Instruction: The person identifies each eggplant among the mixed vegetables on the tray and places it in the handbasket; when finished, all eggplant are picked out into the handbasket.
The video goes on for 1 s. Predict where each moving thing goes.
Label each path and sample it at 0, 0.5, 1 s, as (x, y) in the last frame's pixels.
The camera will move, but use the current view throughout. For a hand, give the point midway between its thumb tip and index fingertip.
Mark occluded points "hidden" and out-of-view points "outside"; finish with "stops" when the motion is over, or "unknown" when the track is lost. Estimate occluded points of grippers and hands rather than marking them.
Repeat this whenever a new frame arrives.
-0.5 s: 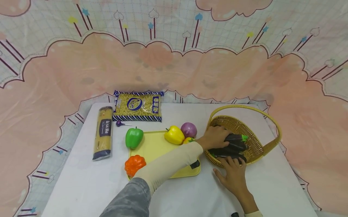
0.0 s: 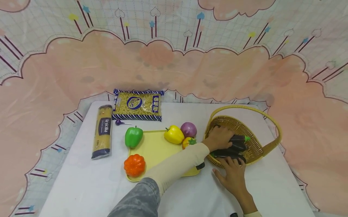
dark eggplant with green stem: (232, 137) (231, 137) (226, 133)
left hand: (230, 138) (230, 137) (217, 144)

